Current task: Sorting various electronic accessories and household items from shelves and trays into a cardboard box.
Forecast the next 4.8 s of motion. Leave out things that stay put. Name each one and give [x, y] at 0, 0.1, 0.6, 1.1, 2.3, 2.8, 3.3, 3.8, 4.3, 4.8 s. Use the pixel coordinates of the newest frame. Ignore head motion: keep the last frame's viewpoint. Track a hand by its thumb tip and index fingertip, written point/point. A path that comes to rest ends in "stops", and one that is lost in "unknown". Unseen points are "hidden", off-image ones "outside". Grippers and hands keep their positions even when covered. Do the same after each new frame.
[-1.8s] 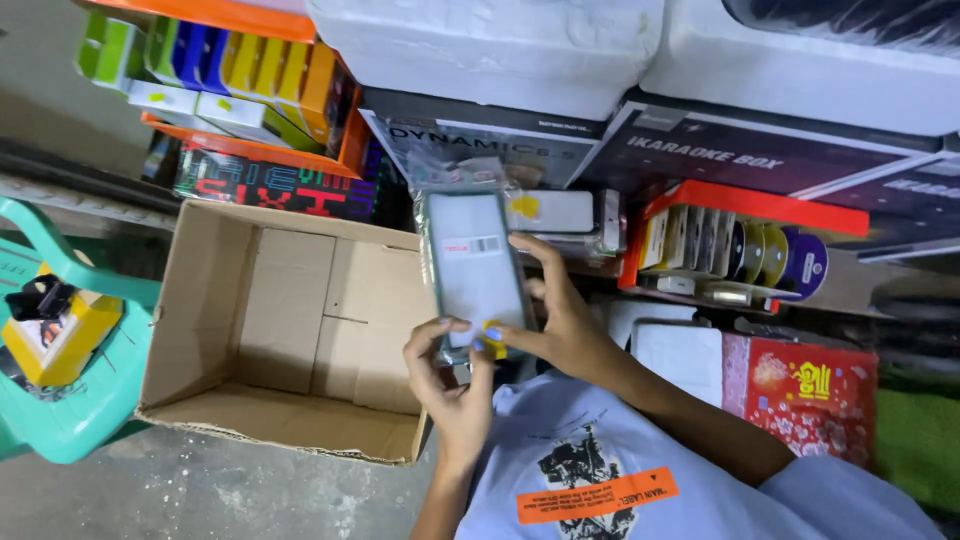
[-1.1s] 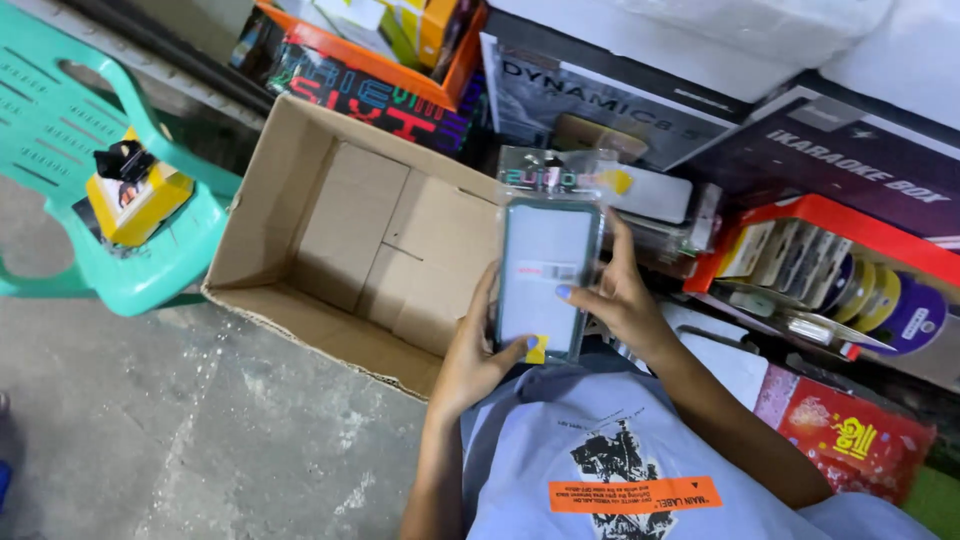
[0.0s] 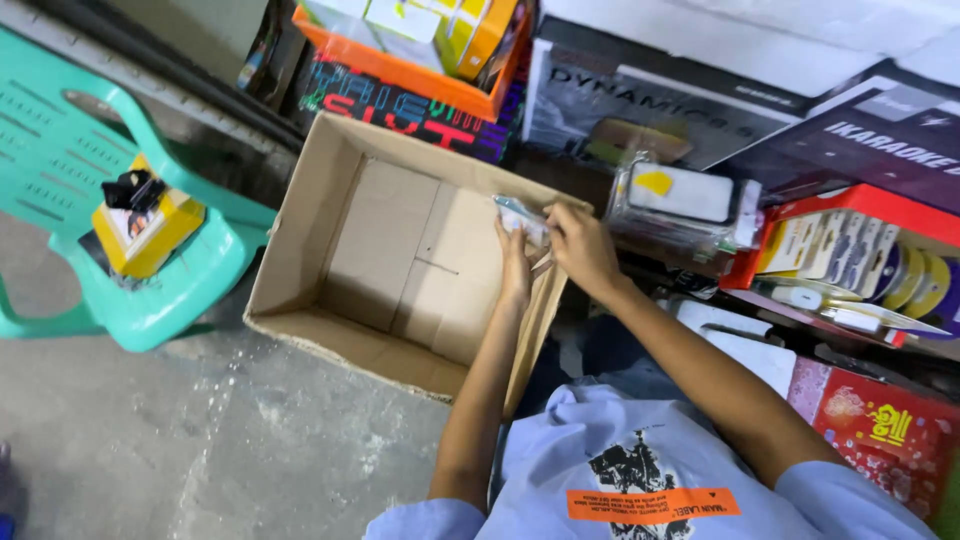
black-edged phone case with white insert in clear packet: [682, 195] [682, 195] [682, 195] [671, 202] [526, 226] [528, 222] [522, 227] [525, 231] [525, 231] hidden
cream phone case in clear packet: hidden hidden hidden hidden [682, 210] [682, 210] [682, 210] [682, 212] [678, 212] [517, 260]
left hand: [516, 225]/[497, 213] [521, 224]/[500, 215] [504, 229]/[482, 223] [506, 245]/[502, 233] [512, 242]/[493, 230] [522, 232]/[502, 225] [513, 237]/[488, 231] [515, 255]/[500, 245] [499, 259]/[498, 245] [478, 270]/[470, 259]
right hand: [552, 227]/[551, 215] [556, 232]/[558, 220] [700, 220]/[749, 202] [718, 216]/[730, 212] [547, 224]/[547, 217] [639, 214]/[645, 192] [684, 229]/[729, 213] [736, 231]/[738, 221] [772, 193]/[774, 187] [548, 238]/[542, 222]

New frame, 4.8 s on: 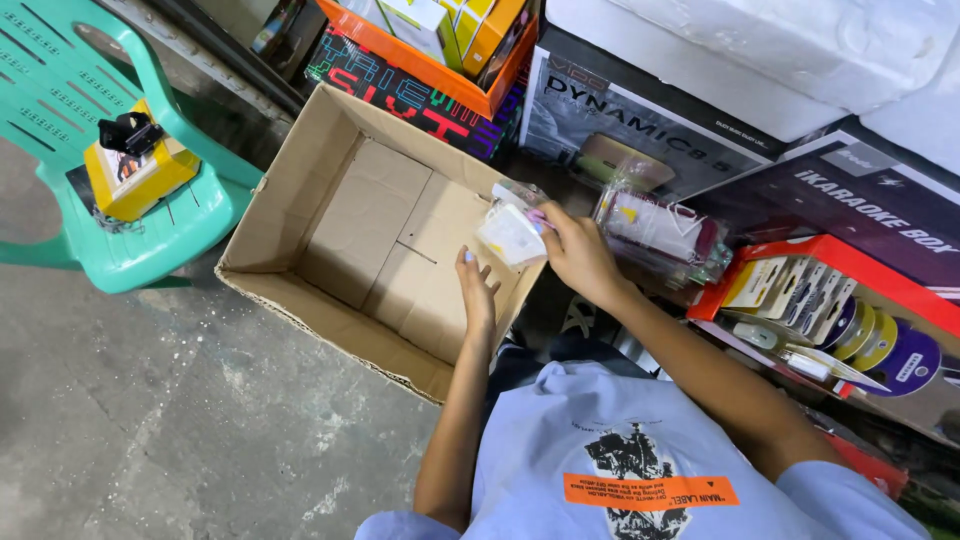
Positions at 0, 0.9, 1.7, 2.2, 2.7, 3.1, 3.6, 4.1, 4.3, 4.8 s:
maroon phone case in clear packet: [657, 228] [657, 228] [665, 223] [669, 177] [520, 228] [513, 222] [503, 227] [509, 219] [512, 222] [515, 231]
left hand: [470, 256]/[463, 246] [503, 244]/[494, 229] [516, 244]/[506, 223] [500, 238]/[498, 222] [493, 240]/[488, 224] [495, 228]/[495, 222] [499, 232]/[483, 231] stops
right hand: [542, 228]/[538, 212] [694, 234]/[705, 224] [717, 245]/[729, 243] [737, 195]/[750, 186] [548, 220]/[539, 202] [588, 219]/[583, 186] [679, 230]/[716, 209] [671, 235]/[703, 239] [680, 239]/[704, 242] [733, 229]/[741, 223]

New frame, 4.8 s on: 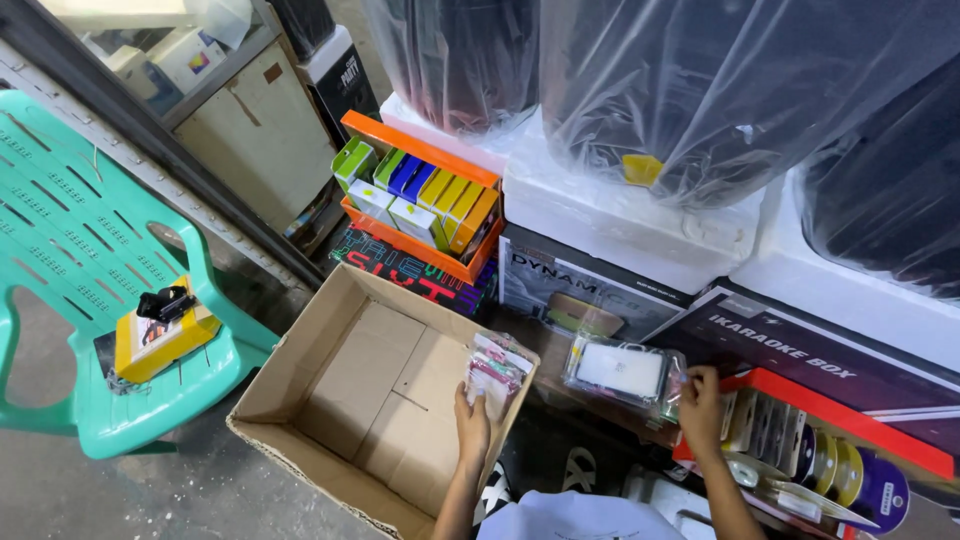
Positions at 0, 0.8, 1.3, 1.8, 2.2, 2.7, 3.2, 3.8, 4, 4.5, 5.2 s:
blue phone case in clear packet: [622, 370] [487, 390] [484, 386] [476, 404] [475, 401] [480, 402] [490, 399] hidden hidden hidden hidden
white phone case in green-topped packet: hidden [619, 378] [619, 378] [619, 378] [611, 382] [619, 384] [565, 352] [454, 386] [454, 378] [466, 373] [472, 369]
left hand: [479, 389]/[461, 378] [452, 399]/[440, 388] [468, 385]/[485, 387] [466, 402]/[445, 409] [443, 396]/[468, 398] [443, 400]/[464, 403] [432, 404]/[437, 411] [463, 393]/[447, 375] [477, 385]/[442, 374] [469, 383]/[447, 372] [524, 369]/[510, 338]
right hand: [683, 378]/[689, 372] [516, 370]/[514, 363] [509, 381]/[497, 365] [649, 389]/[666, 376] [643, 392]/[669, 393] [666, 393]/[692, 388] [635, 351]/[666, 354] [472, 392]/[472, 379] [487, 400]/[478, 379] [626, 372]/[656, 350] [653, 364]/[662, 363]

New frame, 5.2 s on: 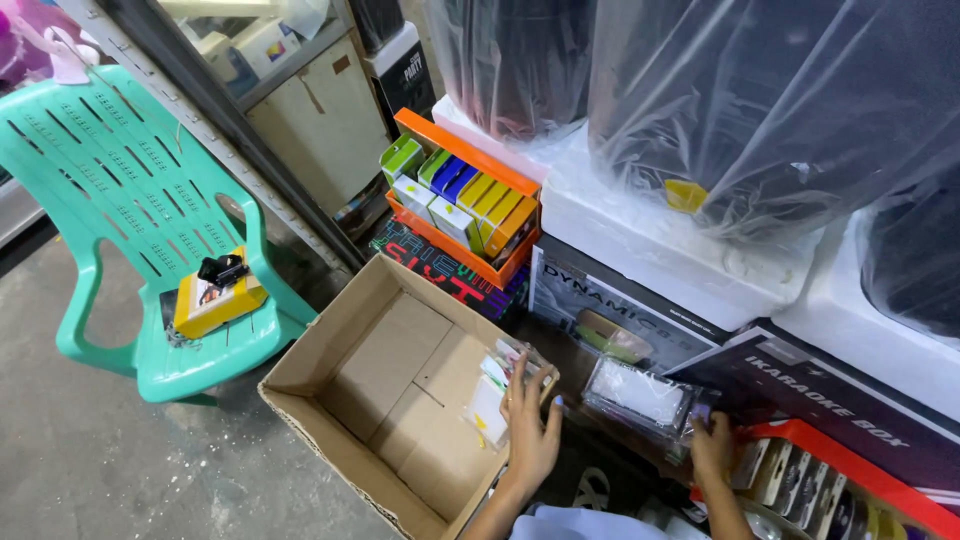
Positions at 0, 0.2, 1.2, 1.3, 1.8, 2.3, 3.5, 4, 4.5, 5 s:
black phone case in purple-topped packet: [642, 395] [648, 396] [484, 420] [482, 419] [487, 405] [501, 412] hidden hidden hidden hidden
lilac phone case in pink-topped packet: hidden hidden [635, 405] [635, 405] [635, 405] [647, 408] [571, 404] [502, 419] [497, 424] [489, 430]
left hand: [557, 402]/[546, 366] [558, 412]/[555, 374] [470, 419]/[479, 412] [471, 416]/[487, 415] [495, 417]/[462, 392] [627, 428]/[630, 403] [513, 441]/[496, 410] [500, 426]/[484, 415] [482, 422]/[474, 418] [565, 418]/[566, 386]
right hand: [692, 414]/[702, 413] [696, 412]/[705, 409] [502, 413]/[498, 399] [498, 415]/[494, 403] [577, 391]/[572, 377] [674, 441]/[710, 436] [642, 420]/[639, 400] [514, 428]/[519, 415] [590, 411]/[586, 401] [666, 445]/[699, 442]

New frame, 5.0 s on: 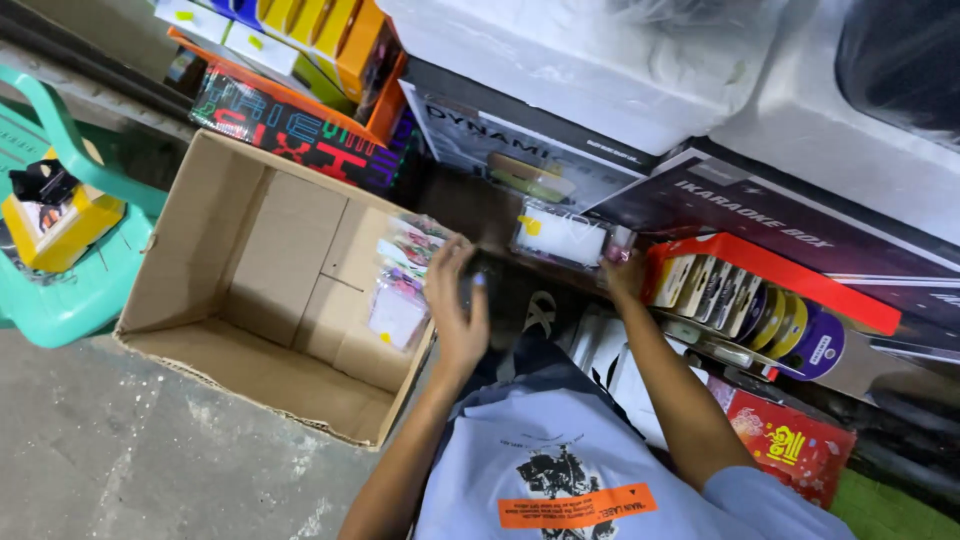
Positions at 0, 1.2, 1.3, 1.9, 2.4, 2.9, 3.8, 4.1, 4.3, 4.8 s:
black phone case in pink-topped packet: [566, 237] [484, 254] [448, 276] [412, 307] [430, 292] [420, 283] [420, 283] [420, 283] [420, 283] hidden
red phone case in white-topped packet: hidden hidden hidden [574, 231] [574, 231] [574, 231] [590, 217] [606, 213] [562, 218] [374, 328]
left hand: [476, 281]/[469, 247] [482, 290]/[434, 253] [447, 304]/[403, 277] [379, 308]/[405, 303] [399, 293]/[415, 291] [472, 288]/[447, 251] [544, 278]/[553, 251] [531, 282]/[533, 251] [462, 283]/[447, 250] [336, 278]/[370, 272]
right hand: [599, 256]/[630, 245] [565, 250]/[572, 247] [517, 257]/[519, 251] [404, 333]/[402, 317] [460, 298]/[442, 279] [602, 238]/[622, 224] [623, 229]/[636, 230] [656, 222]/[672, 222] [646, 220]/[664, 226] [412, 316]/[409, 305]

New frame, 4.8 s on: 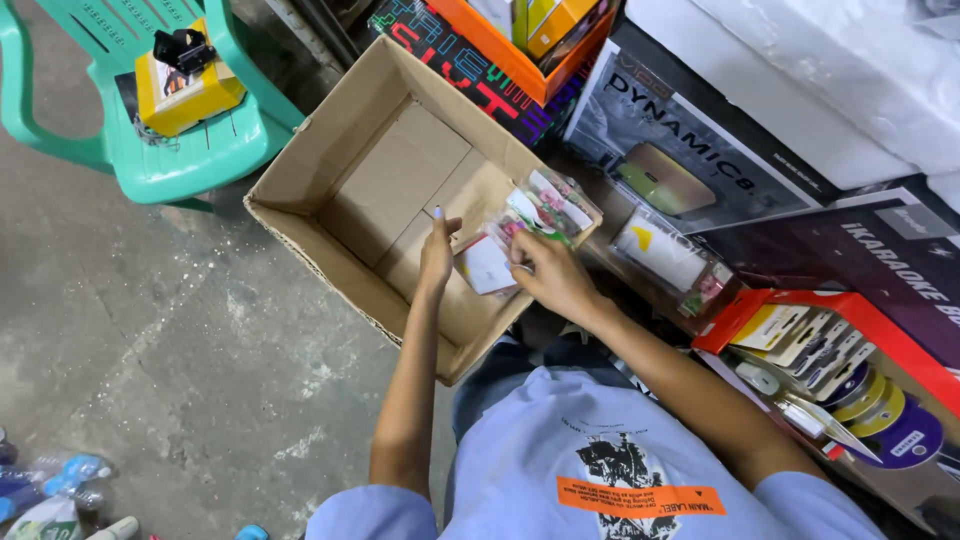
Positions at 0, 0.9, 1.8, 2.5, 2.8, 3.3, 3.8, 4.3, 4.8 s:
red phone case in white-topped packet: [487, 262] [512, 259] [512, 259] [512, 259] [512, 259] [512, 259] hidden hidden hidden
clear phone case with white insert in packet: [667, 252] [667, 252] [651, 252] [689, 252] [703, 241] [567, 224] [495, 262] [514, 256] [514, 256]
left hand: [435, 212]/[459, 220] [446, 212]/[463, 207] [596, 246]/[617, 225] [525, 240]/[536, 227] [502, 240]/[505, 225] [437, 255]/[440, 241] [460, 252]/[471, 249] [486, 244]/[460, 229] [665, 228]/[677, 205]
right hand: [515, 267]/[518, 256] [605, 232]/[610, 227] [669, 268]/[705, 276] [749, 267]/[750, 262] [770, 250]/[768, 236] [637, 212]/[624, 188] [509, 258]/[498, 238] [677, 256]/[690, 244] [665, 265]/[726, 270]

